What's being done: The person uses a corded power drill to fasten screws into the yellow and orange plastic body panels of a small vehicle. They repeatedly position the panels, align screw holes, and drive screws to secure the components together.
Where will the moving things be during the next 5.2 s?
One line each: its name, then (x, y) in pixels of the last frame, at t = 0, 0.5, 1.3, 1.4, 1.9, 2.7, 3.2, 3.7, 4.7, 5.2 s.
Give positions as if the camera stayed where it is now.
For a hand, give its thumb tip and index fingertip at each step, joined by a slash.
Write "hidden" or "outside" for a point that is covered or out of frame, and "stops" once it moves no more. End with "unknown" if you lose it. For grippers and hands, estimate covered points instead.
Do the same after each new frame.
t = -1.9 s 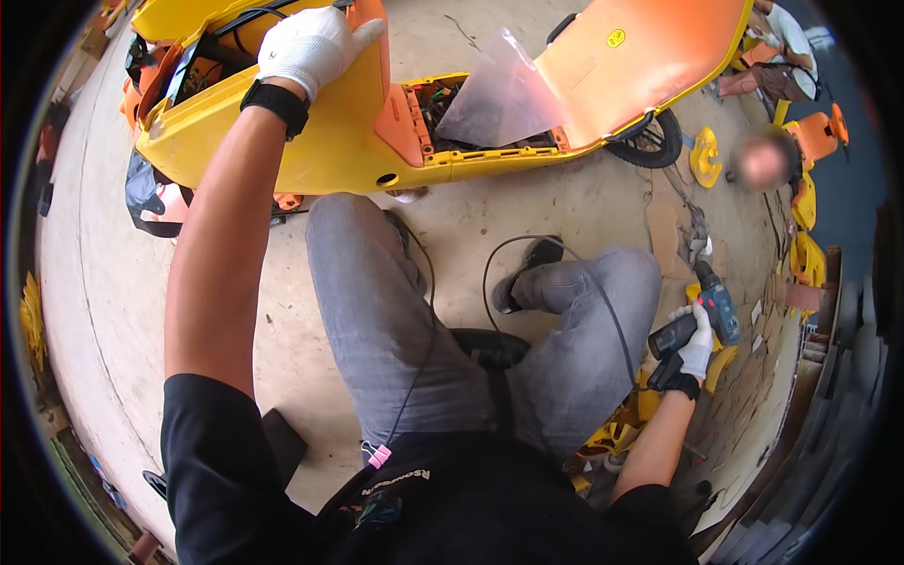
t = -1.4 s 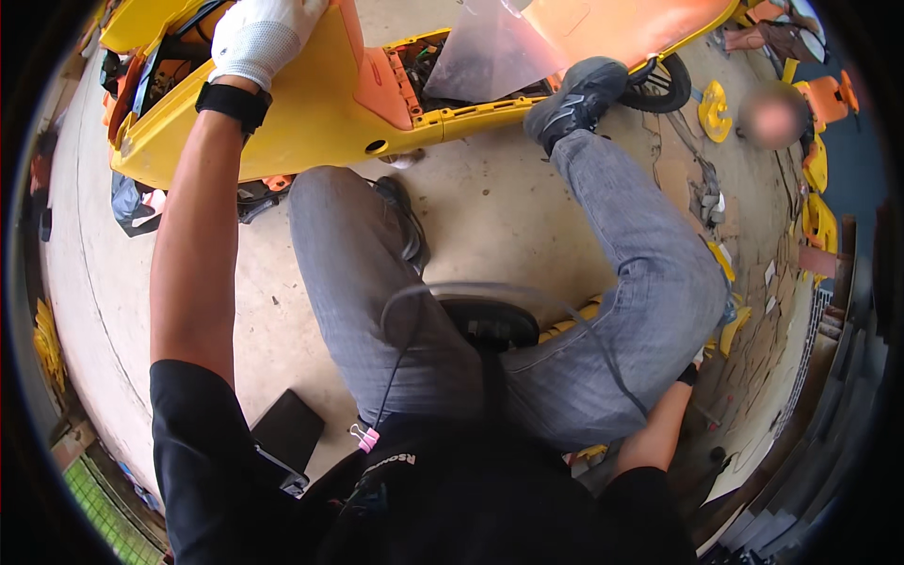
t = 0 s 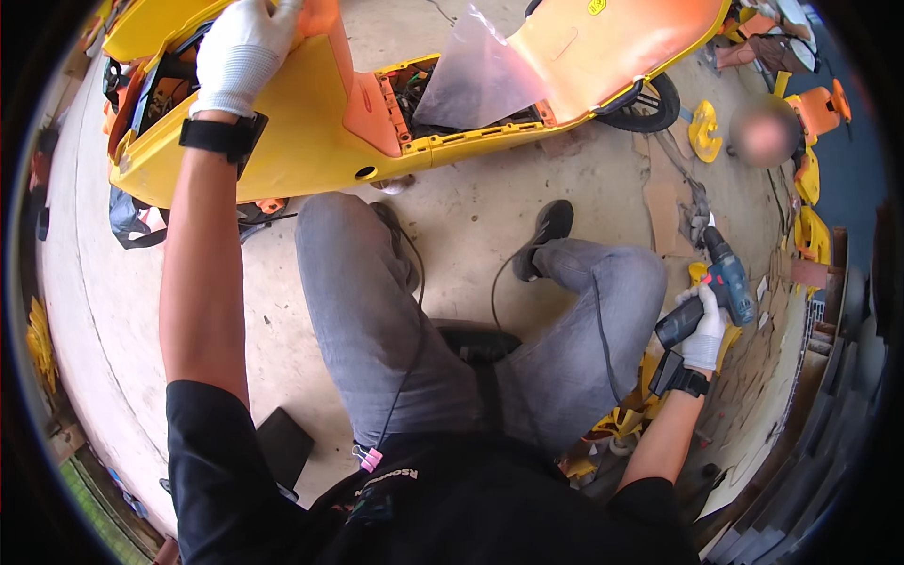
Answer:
blue power drill: (723, 280) (678, 152) (589, 174) (587, 178) (582, 177) (581, 171) (588, 172) (588, 173) (583, 182) (571, 182)
left hand: outside/(267, 17) (490, 125)/(505, 130) (502, 139)/(506, 150) (496, 139)/(500, 151) (484, 137)/(494, 142) (497, 131)/(501, 136) (494, 123)/(500, 130) (485, 111)/(490, 120) (495, 122)/(488, 144) (484, 127)/(482, 144)
right hand: (705, 283)/(701, 285) (647, 156)/(634, 140) (568, 194)/(564, 180) (565, 199)/(561, 183) (563, 197)/(554, 187) (573, 200)/(563, 189) (574, 196)/(563, 185) (574, 196)/(562, 182) (563, 208)/(560, 188) (553, 206)/(554, 193)

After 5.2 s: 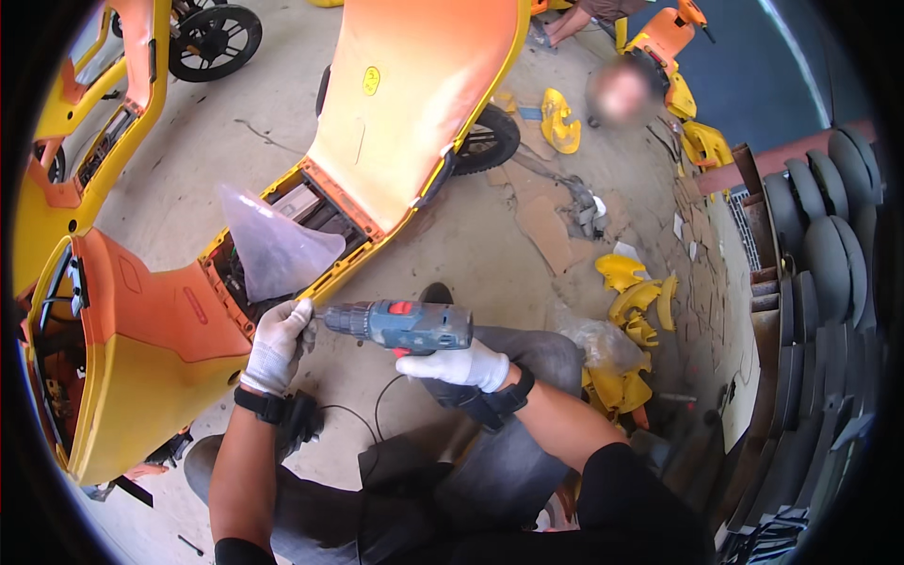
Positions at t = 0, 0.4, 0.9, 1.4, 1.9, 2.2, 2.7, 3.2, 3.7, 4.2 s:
blue power drill: (410, 328) (414, 321) (450, 307) (476, 285) (452, 249) (438, 235) (429, 219) (407, 195) (464, 206) (464, 208)
small screw: (312, 314) (316, 308) (364, 285) (402, 261) (392, 248) (390, 244) (387, 247) hidden hidden hidden
left hand: (306, 299)/(313, 316) (309, 294)/(316, 309) (355, 269)/(365, 283) (395, 260)/(405, 257) (391, 246)/(398, 248) (393, 245)/(401, 242) (392, 251)/(399, 250) (398, 260)/(404, 255) (369, 283)/(378, 275) (312, 315)/(327, 314)
right hand: (400, 365)/(397, 347) (402, 360)/(391, 348) (434, 342)/(426, 331) (458, 320)/(453, 308) (444, 279)/(445, 268) (437, 262)/(439, 250) (431, 246)/(435, 243) (417, 226)/(426, 227) (416, 213)/(423, 210) (410, 218)/(414, 214)

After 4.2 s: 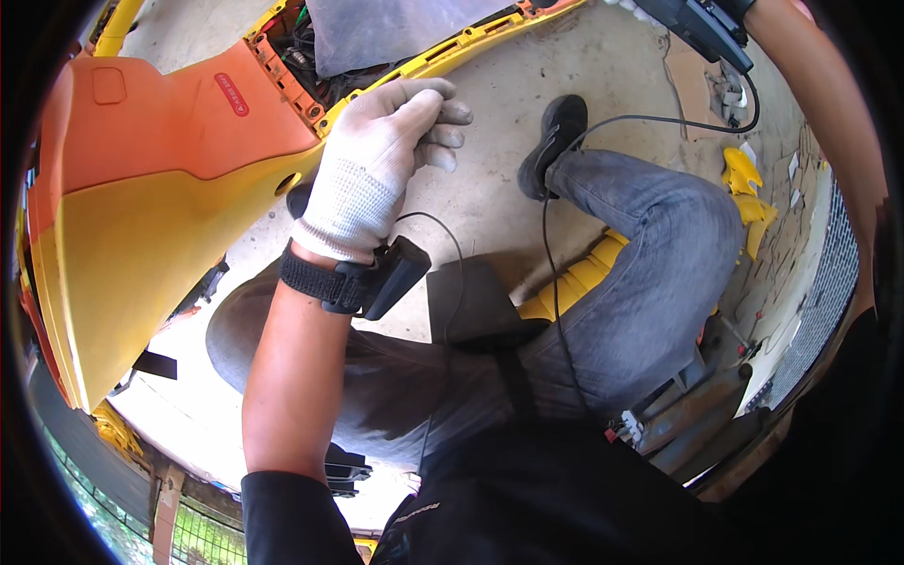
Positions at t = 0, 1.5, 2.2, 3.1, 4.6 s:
blue power drill: (688, 21) outside (688, 13) (581, 94) outside
left hand: (432, 92)/(454, 96) (485, 125)/(499, 143) (499, 150)/(500, 152) (453, 144)/(467, 135) (444, 125)/(469, 142)
right hand: outside (625, 31)/(639, 32) (681, 60)/(668, 40) (545, 155)/(525, 108) (475, 9)/outside

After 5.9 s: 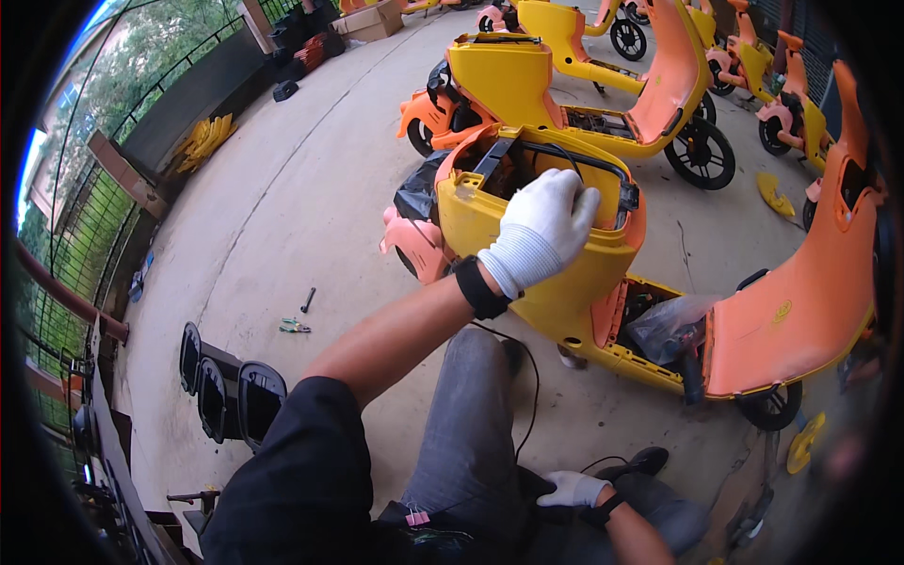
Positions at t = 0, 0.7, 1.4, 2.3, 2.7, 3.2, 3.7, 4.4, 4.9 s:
black plastic seat bucket: (534, 494) (529, 489) (527, 478) (494, 491) (491, 492) (419, 427) (418, 420) (415, 411) (423, 420)
left hand: (590, 194)/(568, 203) (542, 178)/(518, 186) (529, 180)/(511, 184) (519, 190)/(501, 199) (516, 185)/(504, 191) (492, 192)/(509, 181) (484, 200)/(503, 192) (457, 207)/(453, 217) (468, 270)/(459, 286)
right hand: (535, 498)/(537, 482) (519, 492)/(524, 480) (518, 492)/(518, 486) (492, 479)/(496, 479) (500, 481)/(502, 478) (417, 423)/(416, 422) (391, 388)/(405, 403) (396, 392)/(413, 405) (434, 362)/(446, 367)

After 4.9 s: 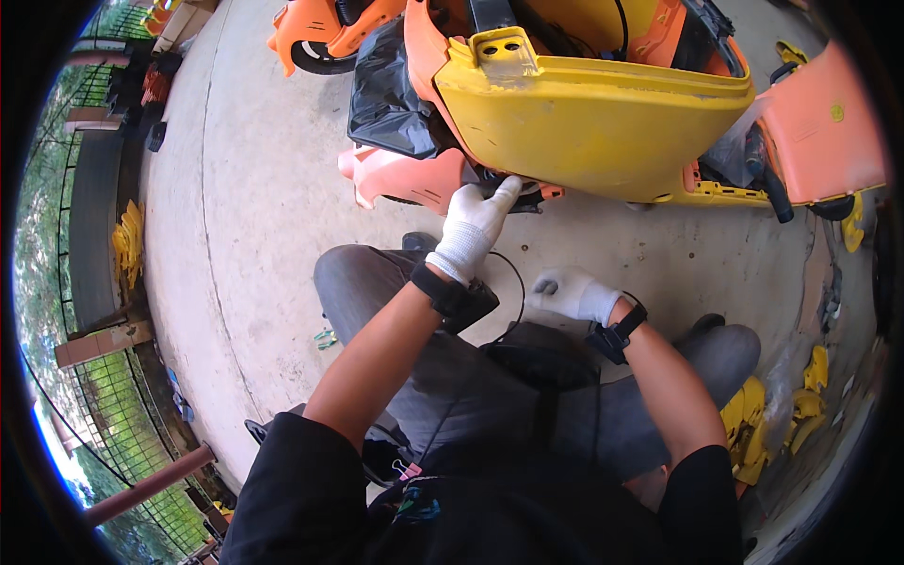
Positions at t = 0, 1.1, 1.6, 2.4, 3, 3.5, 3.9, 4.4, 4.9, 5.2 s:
left hand: (515, 179)/(508, 202) (536, 186)/(549, 202) (478, 140)/(487, 165) (492, 148)/(508, 177) (477, 137)/(498, 149) (489, 136)/(513, 168) (490, 142)/(505, 166) (503, 163)/(505, 170) (512, 162)/(511, 167) (496, 172)/(502, 168)
right hand: (529, 306)/(539, 298) (595, 251)/(595, 260) (654, 227)/(642, 229) (656, 196)/(638, 189) (660, 194)/(639, 193) (663, 193)/(643, 185) (661, 189)/(643, 183) (664, 191)/(646, 184) (669, 194)/(651, 189) (663, 189)/(644, 184)

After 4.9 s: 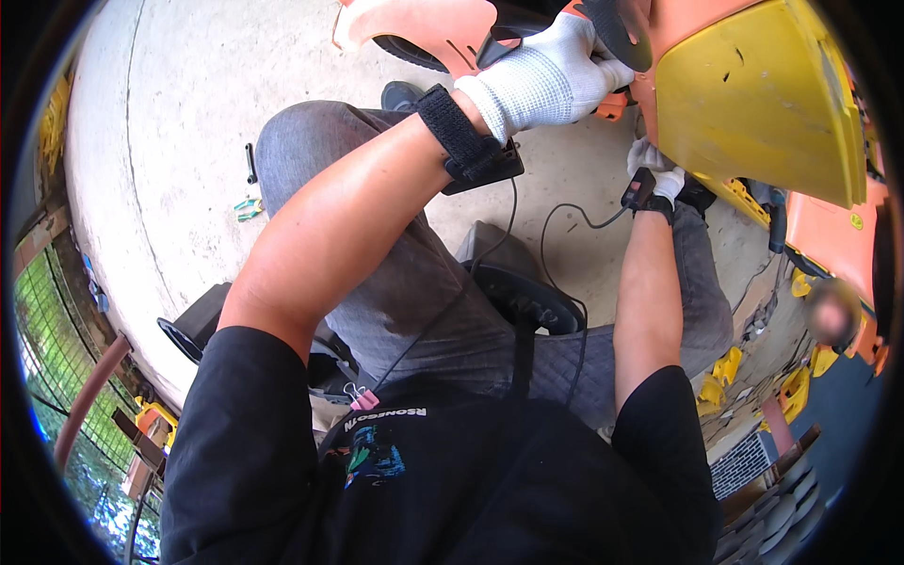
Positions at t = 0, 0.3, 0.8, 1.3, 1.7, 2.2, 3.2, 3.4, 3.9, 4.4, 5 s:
left hand: (601, 73)/(589, 75) (574, 73)/(581, 72) (600, 69)/(589, 84) (593, 66)/(584, 83) (598, 76)/(581, 91) (599, 76)/(586, 18) (599, 77)/(590, 71) (589, 76)/(580, 76) (596, 73)/(586, 74) (587, 76)/(575, 71) (604, 80)/(577, 11)
right hand: (645, 141)/(629, 128) (652, 139)/(633, 125) (653, 144)/(634, 127) (643, 136)/(630, 123) (628, 131)/(624, 122) (626, 126)/(623, 119) (641, 138)/(633, 126) stops

